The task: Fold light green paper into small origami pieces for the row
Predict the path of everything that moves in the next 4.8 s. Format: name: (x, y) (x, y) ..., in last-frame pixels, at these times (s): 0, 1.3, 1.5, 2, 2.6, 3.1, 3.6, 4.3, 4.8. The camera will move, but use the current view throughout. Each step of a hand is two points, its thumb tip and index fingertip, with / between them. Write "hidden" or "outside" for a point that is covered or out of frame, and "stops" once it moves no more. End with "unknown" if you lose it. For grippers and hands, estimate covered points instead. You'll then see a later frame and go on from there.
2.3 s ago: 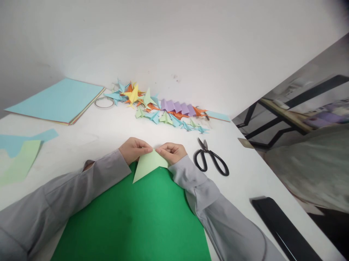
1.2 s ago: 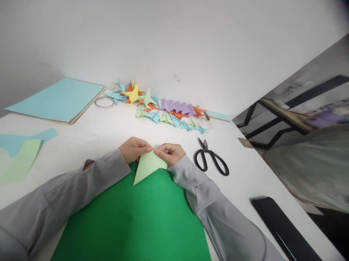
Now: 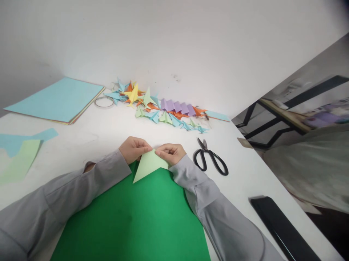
light green folded paper: (149, 162) (148, 165) (148, 165) (147, 166) stops
right hand: (155, 153)/(155, 153) (155, 151)/(157, 152) (157, 146)/(157, 154) (153, 150)/(156, 154) (153, 153)/(157, 155) (159, 142)/(158, 158) (156, 152)/(158, 155) (154, 152)/(155, 157) (158, 148)/(160, 155)

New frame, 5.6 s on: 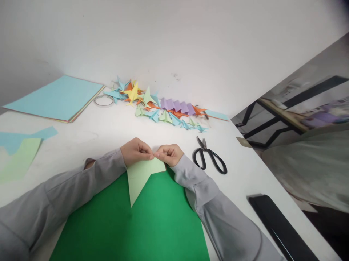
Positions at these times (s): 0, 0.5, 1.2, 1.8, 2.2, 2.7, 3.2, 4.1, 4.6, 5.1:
light green folded paper: (141, 174) (147, 170) (148, 165) (150, 166) (152, 167) (148, 162) (144, 155) (150, 166) (154, 163) (152, 158)
left hand: (154, 158)/(152, 161) (153, 156)/(153, 157) (153, 152)/(150, 151) (157, 153)/(153, 156) (157, 151)/(154, 156) (153, 152)/(149, 151) (149, 143)/(147, 143) (151, 153)/(149, 155) (146, 148)/(147, 150) (153, 146)/(146, 149)
right hand: (152, 156)/(158, 160) (159, 147)/(167, 156) (158, 155)/(163, 161) (153, 158)/(158, 160) (156, 158)/(160, 160) (159, 157)/(161, 158) (170, 153)/(171, 157) (159, 156)/(165, 159) (165, 153)/(170, 155) (164, 149)/(168, 153)

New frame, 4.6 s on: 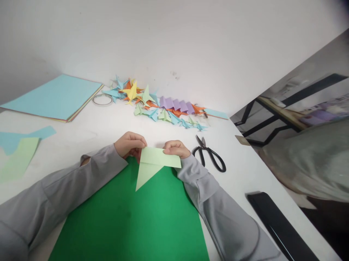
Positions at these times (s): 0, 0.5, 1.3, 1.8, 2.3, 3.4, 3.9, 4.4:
light green folded paper: (153, 162) (151, 157) (145, 168) (151, 162) (150, 156) (153, 143) stops
left hand: (145, 147)/(146, 149) (152, 145)/(145, 148) (153, 155)/(151, 157) (149, 148)/(147, 150) (146, 140)/(142, 143) (151, 146)/(153, 131) (151, 142)/(152, 132) (150, 143)/(152, 132)
right hand: (163, 152)/(169, 153) (163, 148)/(167, 152) (151, 155)/(154, 157) (160, 149)/(161, 150) (161, 147)/(163, 147) (163, 136)/(159, 145) (166, 133)/(159, 143) (183, 127)/(159, 138)

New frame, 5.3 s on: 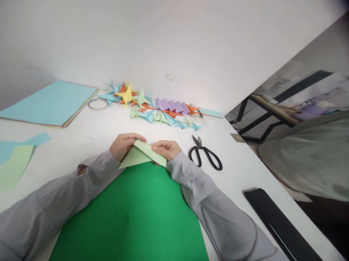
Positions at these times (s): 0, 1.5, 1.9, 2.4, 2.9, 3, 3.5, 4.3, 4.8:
light green folded paper: (141, 154) (139, 151) (140, 136) (133, 133) (128, 129) (127, 130) (129, 132) (131, 129) (131, 128)
black-handled scissors: (203, 152) (203, 152) (203, 152) (203, 152) (203, 152) (202, 149) (195, 145) (162, 161) (163, 159)
left hand: (142, 141)/(146, 140) (141, 137)/(139, 135) (129, 125)/(137, 126) (143, 131)/(146, 129) (137, 132)/(141, 127) (139, 135)/(141, 127) (142, 143)/(140, 127) (137, 133)/(138, 126) (139, 135)/(139, 125)
right hand: (152, 147)/(152, 148) (162, 148)/(163, 150) (166, 143)/(168, 145) (153, 145)/(155, 149) (190, 149)/(193, 141) (196, 155)/(202, 146) (191, 153)/(208, 140) (166, 143)/(142, 151) (168, 144)/(144, 149)

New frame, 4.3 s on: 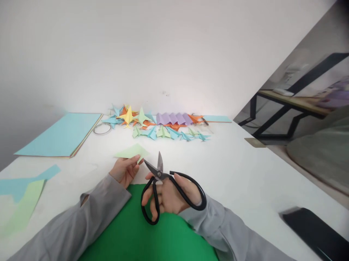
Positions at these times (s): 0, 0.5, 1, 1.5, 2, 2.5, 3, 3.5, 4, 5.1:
left hand: (140, 156)/(140, 148) (142, 157)/(140, 146) (143, 157)/(140, 151) (146, 160)/(145, 157) (151, 160)/(153, 164) (150, 161)/(154, 166) (150, 162)/(155, 167) (149, 161)/(150, 172) unknown
right hand: (169, 166)/(145, 176) (171, 167)/(147, 174) (171, 170)/(148, 174) (174, 161)/(146, 165) (172, 184)/(147, 166) (176, 169)/(148, 174) (176, 165)/(149, 177) (168, 165)/(146, 177) (171, 162)/(145, 171) (172, 162)/(145, 163)

